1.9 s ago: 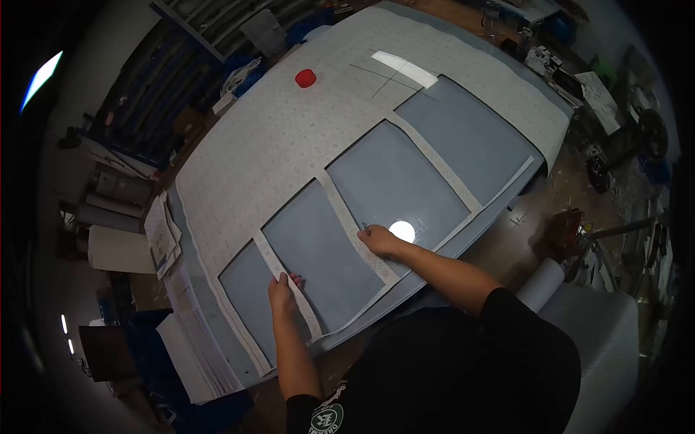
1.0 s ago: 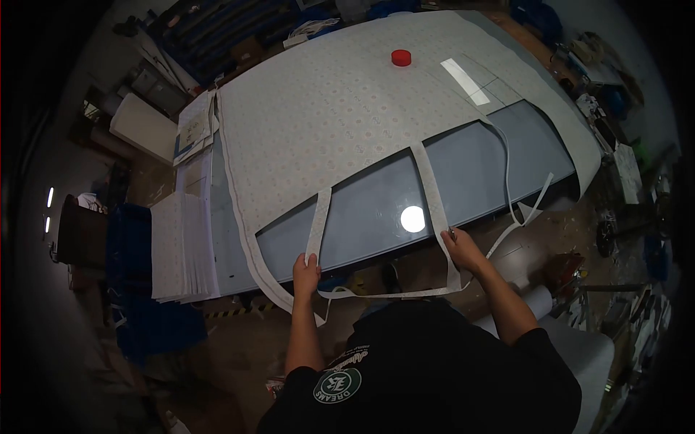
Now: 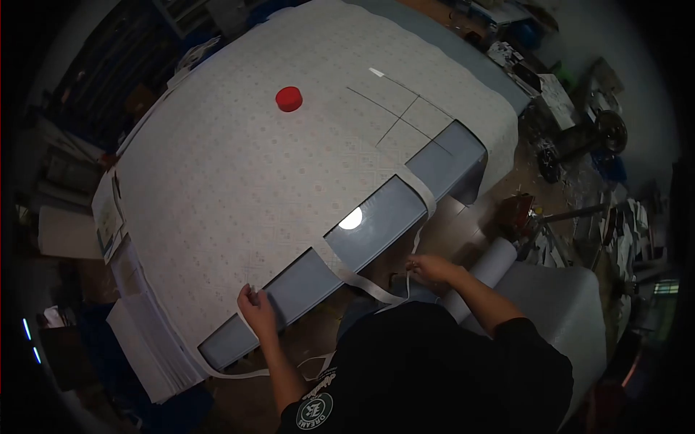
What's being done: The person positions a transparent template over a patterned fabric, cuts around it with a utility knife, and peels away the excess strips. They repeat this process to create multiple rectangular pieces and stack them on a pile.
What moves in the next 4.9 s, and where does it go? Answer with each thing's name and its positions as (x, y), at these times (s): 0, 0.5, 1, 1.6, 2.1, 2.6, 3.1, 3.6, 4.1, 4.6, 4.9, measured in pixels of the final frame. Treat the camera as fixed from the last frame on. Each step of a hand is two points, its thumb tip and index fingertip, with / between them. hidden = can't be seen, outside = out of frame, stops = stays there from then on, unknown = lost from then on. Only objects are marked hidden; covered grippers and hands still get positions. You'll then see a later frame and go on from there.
patterned fabric sheet: (277, 168) (306, 145) (325, 108) (296, 125) (292, 122) (299, 116) (298, 164) stops
red round weight: (289, 99) (289, 99) (289, 99) (289, 99) (289, 99) (289, 99) (289, 99) (288, 93) (387, 26) (420, 20) (423, 24)
grey utility knife: (426, 220) (456, 129) (469, 73) (477, 75) (478, 78) (480, 80) (340, 93) (290, 94) (389, 25) (423, 23) (448, 64)
left hand: (263, 291)/(249, 285) (285, 269)/(275, 269) (297, 243)/(290, 259) (314, 234)/(298, 264) (313, 234)/(296, 262) (326, 194)/(290, 199) (352, 141)/(324, 134) (344, 143)/(317, 138) unknown
right hand: (412, 270)/(406, 267) (469, 110)/(467, 109) (467, 70)/(471, 79) (472, 73)/(476, 78) (472, 78)/(478, 81) (476, 79)/(478, 77) (341, 104)/(331, 83) (297, 101)/(283, 87) (386, 34)/(386, 20) (416, 25)/(423, 16) (444, 61)/(441, 62)

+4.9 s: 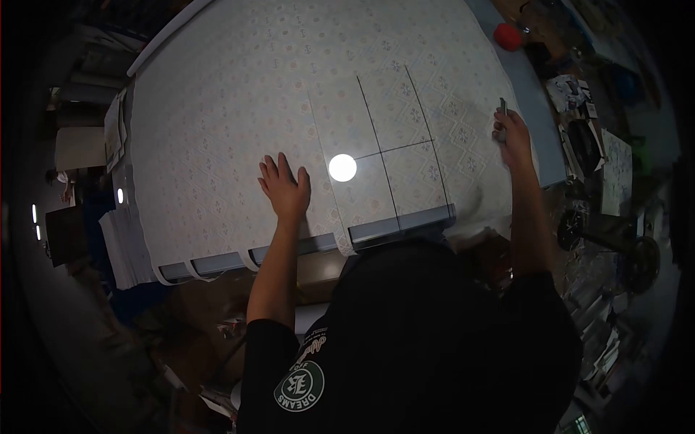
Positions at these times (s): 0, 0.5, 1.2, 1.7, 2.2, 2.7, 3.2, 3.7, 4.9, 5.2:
transparent template with black lines: (381, 152) (382, 150) (372, 122) stops
grey utility knife: (502, 119) (499, 213) (456, 179) (460, 195) (455, 189) stops
left hand: (302, 171)/(280, 155) (358, 220)/(348, 185) (358, 200)/(336, 173) (359, 219)/(349, 195) (363, 221)/(349, 199) stops
right hand: (498, 113)/(496, 109) (486, 221)/(493, 202) (435, 195)/(440, 174) (439, 205)/(443, 191) stops

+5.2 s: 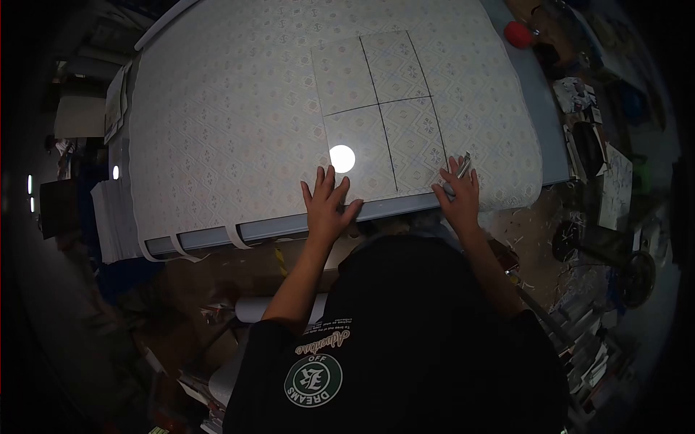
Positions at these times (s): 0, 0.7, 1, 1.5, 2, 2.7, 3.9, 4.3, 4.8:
grey utility knife: (457, 176) (458, 174) (469, 176) (479, 208) (465, 201) (464, 191) (418, 33) (419, 34) (415, 21)
left hand: (359, 203)/(347, 181) (358, 201)/(345, 178) (359, 203)/(347, 179) (386, 167)/(377, 158) (431, 170)/(422, 125) (431, 169)/(424, 120) (400, 116)/(386, 72) (393, 110)/(386, 70) (379, 100)/(360, 56)
right hand: (436, 187)/(441, 172) (435, 187)/(442, 171) (446, 183)/(452, 169) (471, 201)/(482, 202) (460, 206)/(465, 200) (459, 192)/(466, 189) (412, 34)/(419, 29) (416, 35)/(422, 32) (412, 26)/(412, 22)

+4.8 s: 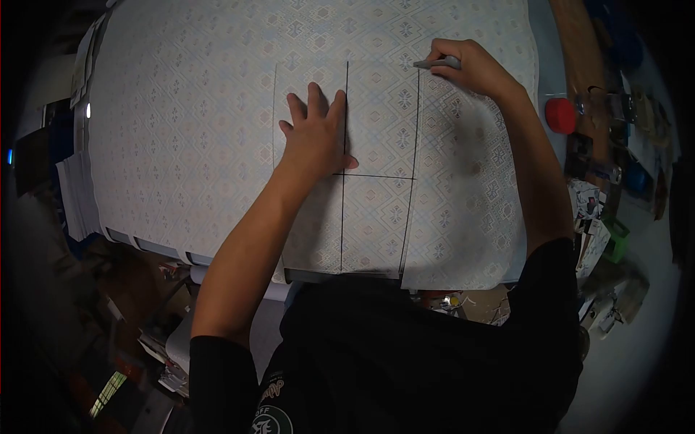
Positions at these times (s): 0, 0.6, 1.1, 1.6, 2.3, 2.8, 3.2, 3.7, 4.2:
transparent template with black lines: (344, 174) (342, 175) (344, 179) (340, 185) stops
grey utility knife: (439, 63) (288, 52) (376, 103) (414, 282) (417, 281) (357, 283) (328, 282) (296, 276) (295, 279)
left hand: (348, 165)/(340, 95) (348, 163)/(338, 93) (345, 206)/(335, 180) (336, 256)/(325, 201) (337, 254)/(325, 199) (337, 255)/(323, 203) (297, 237)/(326, 203) stops
right hand: (431, 69)/(433, 62) (287, 61)/(285, 51) (369, 106)/(373, 94) (414, 285)/(405, 281) (421, 284)/(414, 277) (360, 285)/(356, 284) (335, 282)/(330, 282) (299, 277)/(292, 273) (294, 281)/(294, 280)

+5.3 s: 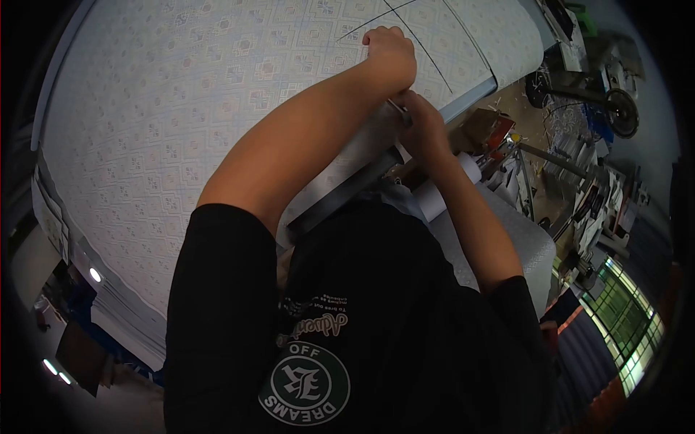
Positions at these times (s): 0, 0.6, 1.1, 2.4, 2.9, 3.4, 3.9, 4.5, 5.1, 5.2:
transparent template with black lines: (407, 22) (394, 13) (398, 15) (294, 59) (263, 97) (261, 107) (261, 113) (259, 108) stops
grey utility knife: (400, 111) (335, 35) outside (352, 107) (384, 93) (365, 125) (373, 131) stops
left hand: (396, 83)/(394, 46) (334, 31)/(329, 15) (306, 11)/(297, 1) (260, 126)/(223, 120) (290, 176)/(257, 165) (312, 206)/(262, 181) stops
right hand: (395, 113)/(400, 105) (332, 40)/(337, 34) (296, 1)/outside (351, 118)/(340, 98) (380, 116)/(368, 94) (359, 163)/(348, 115) (355, 161)/(352, 115) unknown

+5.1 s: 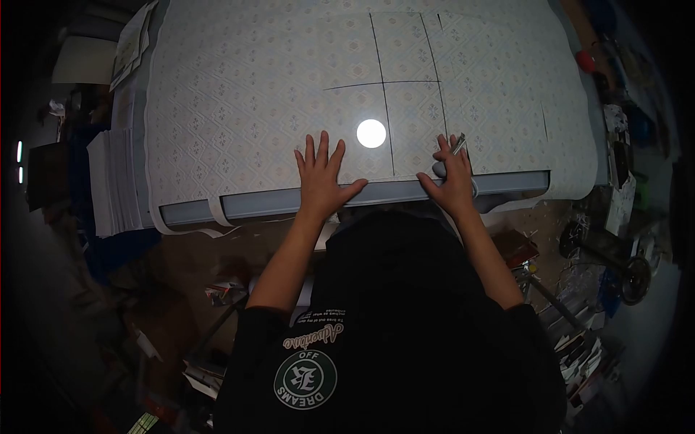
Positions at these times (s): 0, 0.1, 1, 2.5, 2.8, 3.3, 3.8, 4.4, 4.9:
grey utility knife: (448, 156) (450, 155) (449, 157) (469, 182) (467, 182) (464, 179) (454, 114) (448, 70) (432, 15)
left hand: (362, 183)/(341, 141) (362, 182)/(341, 143) (363, 181)/(341, 141) (419, 136)/(413, 96) (424, 139)/(418, 83) (424, 139)/(419, 83) (425, 139)/(419, 82) (409, 97)/(401, 51) (408, 98)/(401, 47)
right hand: (421, 176)/(435, 154) (421, 175)/(435, 156) (422, 175)/(436, 156) (463, 184)/(470, 179) (462, 184)/(469, 180) (459, 179)/(466, 177) (449, 114)/(458, 110) (442, 73)/(450, 67) (425, 16)/(433, 12)

